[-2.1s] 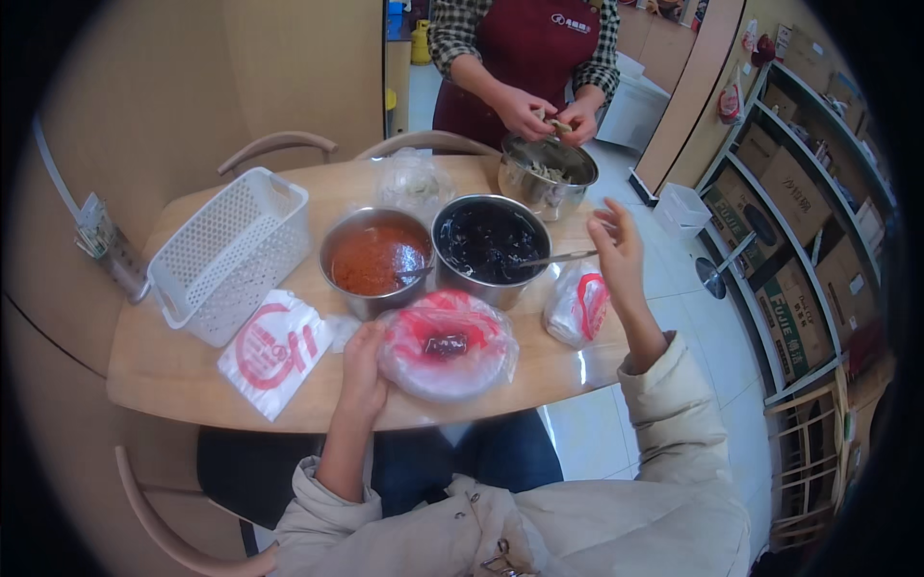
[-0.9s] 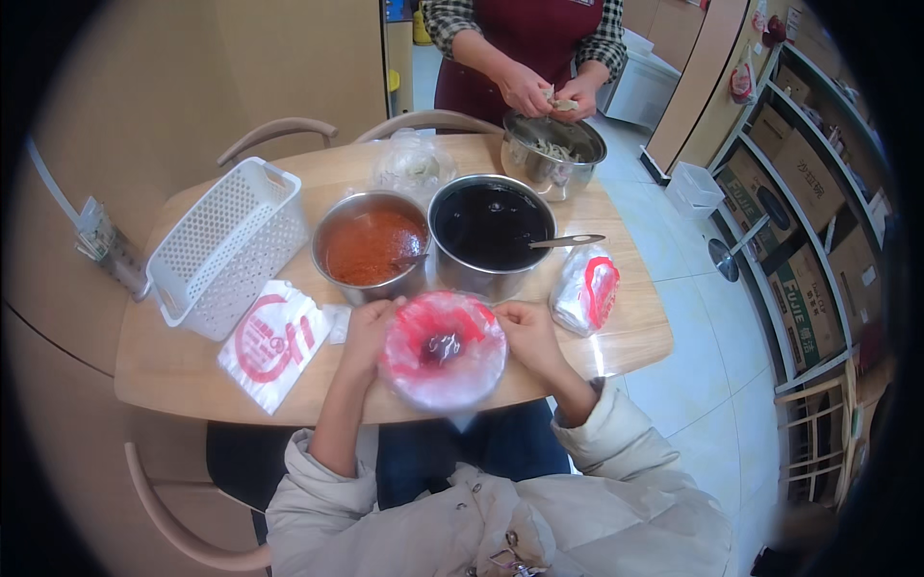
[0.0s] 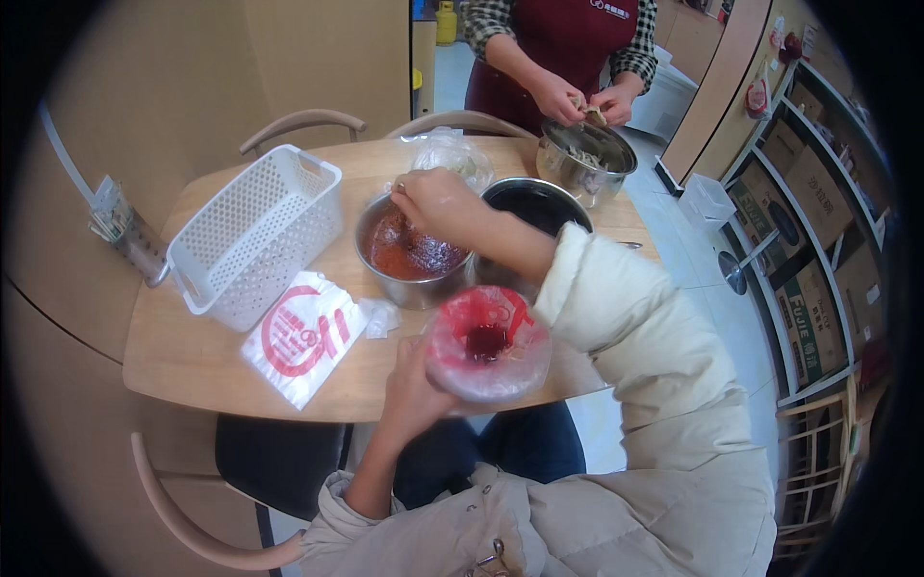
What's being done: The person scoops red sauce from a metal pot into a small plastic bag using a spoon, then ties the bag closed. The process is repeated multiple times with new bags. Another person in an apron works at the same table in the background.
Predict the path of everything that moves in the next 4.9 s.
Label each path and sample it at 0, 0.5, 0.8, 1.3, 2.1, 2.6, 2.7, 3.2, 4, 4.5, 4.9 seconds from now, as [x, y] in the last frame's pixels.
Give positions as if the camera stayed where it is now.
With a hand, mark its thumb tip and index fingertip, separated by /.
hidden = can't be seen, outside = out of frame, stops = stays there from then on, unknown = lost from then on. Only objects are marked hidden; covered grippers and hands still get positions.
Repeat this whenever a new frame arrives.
metal ladle: [624, 244] [624, 244] [624, 244] [624, 244] [624, 244] [624, 244] [624, 244] [624, 244] [624, 244] [624, 244] [585, 231]
wooden sauce spoon: [409, 231] [459, 234] [477, 207] [481, 219] [546, 286] [436, 262] [453, 259] stops
small clear plastic bag with red print: [487, 342] [478, 325] [478, 325] [475, 326] [472, 325] [464, 330] [463, 331] [473, 335] [365, 86] [365, 181] [362, 167]
bowl lined with plastic bags: [488, 351] [477, 335] stops
left hand: [468, 388]/[440, 332] [452, 370]/[418, 315] [450, 373]/[423, 316] [450, 370]/[426, 317] [409, 334]/[405, 322] [411, 318]/[416, 318] [410, 318]/[415, 316] [415, 349]/[406, 332] outside [356, 157]/[349, 155] [436, 348]/[404, 286]
right hand: [399, 199]/[409, 201] [470, 206]/[465, 221] [515, 172]/[503, 184] [526, 185]/[515, 194] [605, 289]/[592, 288] [457, 275]/[453, 260] [471, 286]/[471, 272] [535, 325]/[530, 325] [547, 343]/[547, 330] [567, 334]/[571, 320] [589, 213]/[584, 212]

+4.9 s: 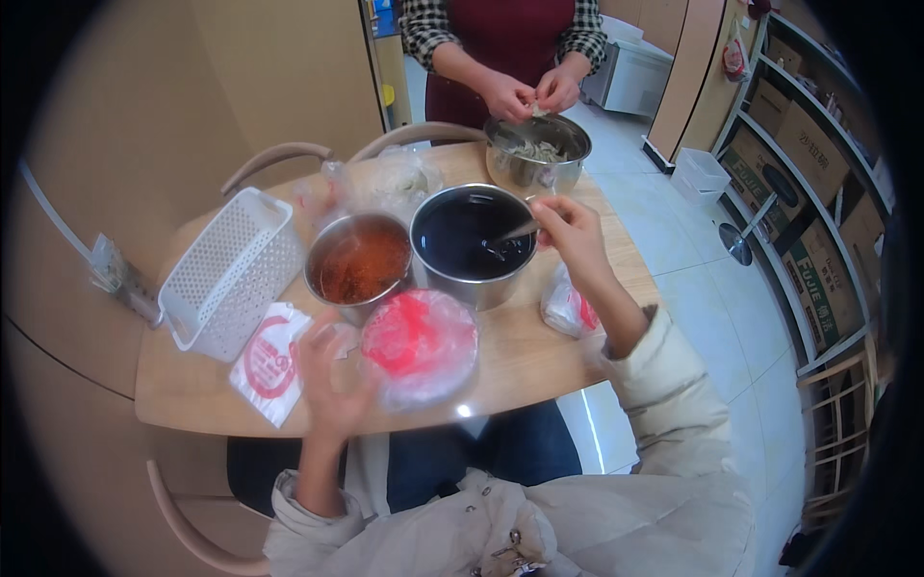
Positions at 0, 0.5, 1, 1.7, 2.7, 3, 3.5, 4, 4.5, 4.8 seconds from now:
metal ladle: [517, 232] [525, 202] [497, 263] [468, 277] [475, 263] stops
wooden sauce spoon: [386, 280] [386, 280] [386, 280] [386, 280] [353, 249] [393, 230] [412, 227] [463, 327] [492, 301] [439, 253]
small clear plastic bag with red print: [420, 343] [433, 336] [440, 337] [429, 338] stops
bowl lined with plastic bags: [420, 352] [433, 344] [439, 346] [431, 347] stops
left hand: [379, 364]/[337, 312] [414, 386]/[376, 328] [387, 357]/[390, 352] [368, 345]/[370, 335] [389, 358]/[389, 337] [391, 355]/[389, 335] [391, 357]/[390, 336] [389, 355]/[390, 340] [381, 352]/[380, 333] [369, 347]/[374, 340]
right hand: [529, 212]/[528, 210] [549, 173]/[537, 190] [563, 211]/[544, 228] [535, 304]/[524, 286] [346, 213]/[355, 211] [392, 233]/[395, 234] [439, 190]/[432, 198] [511, 329]/[504, 328] [544, 272]/[530, 275] [485, 239]/[476, 238]

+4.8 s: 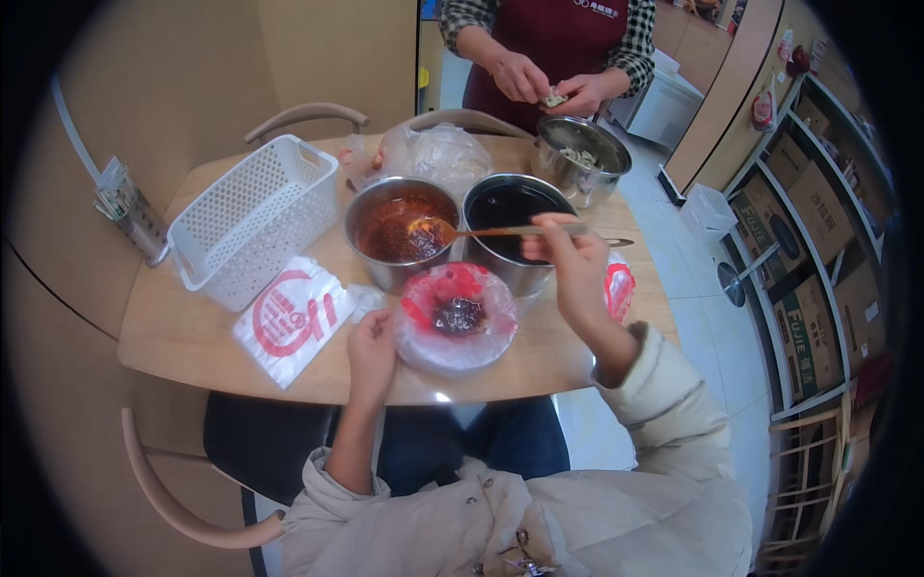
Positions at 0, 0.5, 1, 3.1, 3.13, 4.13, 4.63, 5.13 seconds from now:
metal ladle: [615, 244] [615, 244] [615, 244] hidden hidden [567, 217] [581, 195] [560, 244]
wooden sauce spoon: [488, 232] [443, 242] stops
small clear plastic bag with red print: [456, 316] [454, 317] [452, 314] [320, 136] [316, 151] [312, 211] stops
white perforated plastic basket: [254, 222] [254, 222] [254, 222] [210, 247] stops
left hand: [394, 317]/[398, 311] [384, 301]/[394, 298] [384, 282]/[396, 276] [216, 258]/[239, 251] [217, 261]/[239, 255] [402, 324]/[407, 299] [403, 323]/[388, 289] [402, 322]/[394, 296]
right hand: [541, 226]/[531, 224] [501, 297]/[504, 274] [509, 327]/[508, 300] [338, 76]/[332, 72] [329, 93]/[325, 90] [557, 207]/[554, 210] [626, 166]/[613, 176] [626, 201]/[608, 214]

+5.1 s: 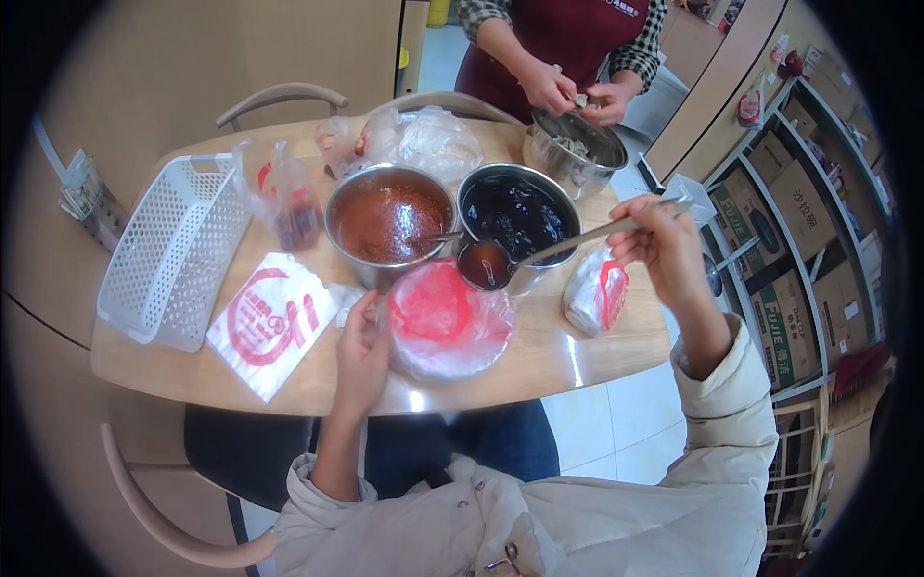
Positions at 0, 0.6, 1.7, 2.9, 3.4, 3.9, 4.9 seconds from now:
metal ladle: [566, 245] [563, 252] [585, 232] stops
wooden sauce spoon: [437, 238] [437, 238] [394, 199] [516, 263] [522, 292] [422, 226] [434, 237]
left hand: [389, 324]/[379, 295] [373, 315]/[382, 315] [422, 367]/[397, 304] [419, 366]/[392, 304] [417, 364]/[392, 303] [403, 353]/[376, 298] [407, 345]/[411, 334]
right hand: [637, 204]/[616, 215] [611, 323]/[613, 319] [394, 175]/[400, 171] [589, 262]/[581, 252] [597, 283]/[585, 283] [453, 242]/[450, 227] [497, 316]/[493, 289]

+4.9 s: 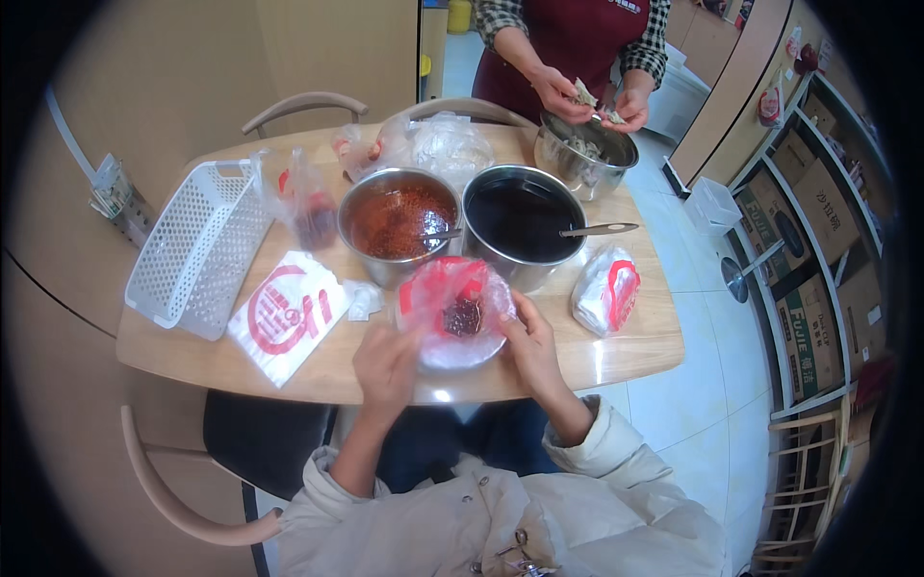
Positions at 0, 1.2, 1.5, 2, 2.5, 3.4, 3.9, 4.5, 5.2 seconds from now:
metal ladle: [591, 231] [591, 231] [591, 231] [591, 231] [591, 231] [557, 197] [585, 203] [536, 333] [583, 234]
small clear plastic bag with red print: [456, 310] [443, 333] [472, 325] [310, 76] [298, 169] [324, 163] stops
small clear plastic bag with red print: hidden hidden hidden [435, 330] [435, 330] [462, 307] stops
left hand: [411, 337]/[416, 328] [384, 392]/[369, 355] [485, 361]/[486, 306] outside/[292, 4] [294, 117]/[284, 111] [455, 375]/[398, 300] [434, 354]/[402, 306] [411, 341]/[412, 343] [393, 321]/[393, 296]
right hand: [503, 313]/[501, 287] [530, 306]/[529, 303] [522, 330]/[523, 291] [521, 355]/[523, 340] [515, 359]/[519, 353] [570, 172]/[561, 186] [668, 167]/[645, 176] [579, 383]/[574, 379] [588, 205]/[608, 182]

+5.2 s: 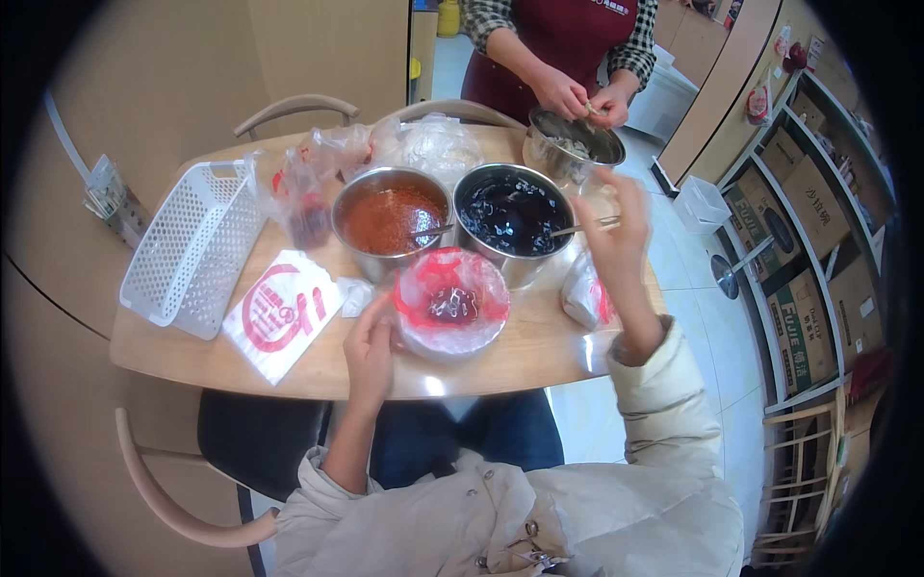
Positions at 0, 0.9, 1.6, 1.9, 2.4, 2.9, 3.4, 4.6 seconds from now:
wooden sauce spoon: [432, 231] [453, 212] [469, 207] [505, 319] [518, 262] [392, 254] [392, 254] hidden
small clear plastic bag with red print: [450, 303] [454, 302] [454, 302] [452, 303] [452, 303] [427, 320] [434, 301] [439, 309]
left hand: [386, 317]/[386, 293] [407, 329]/[403, 299] [403, 331]/[401, 302] [403, 332]/[401, 303] [398, 331]/[398, 308] [386, 333]/[388, 315] [383, 325]/[381, 307] [366, 312]/[366, 296]
right hand: [576, 200]/[595, 177] [447, 194]/[453, 202] [531, 168]/[517, 178] [543, 348]/[539, 344] [587, 240]/[571, 244] [425, 292]/[424, 217] [376, 515]/[357, 506] [493, 303]/[483, 288]

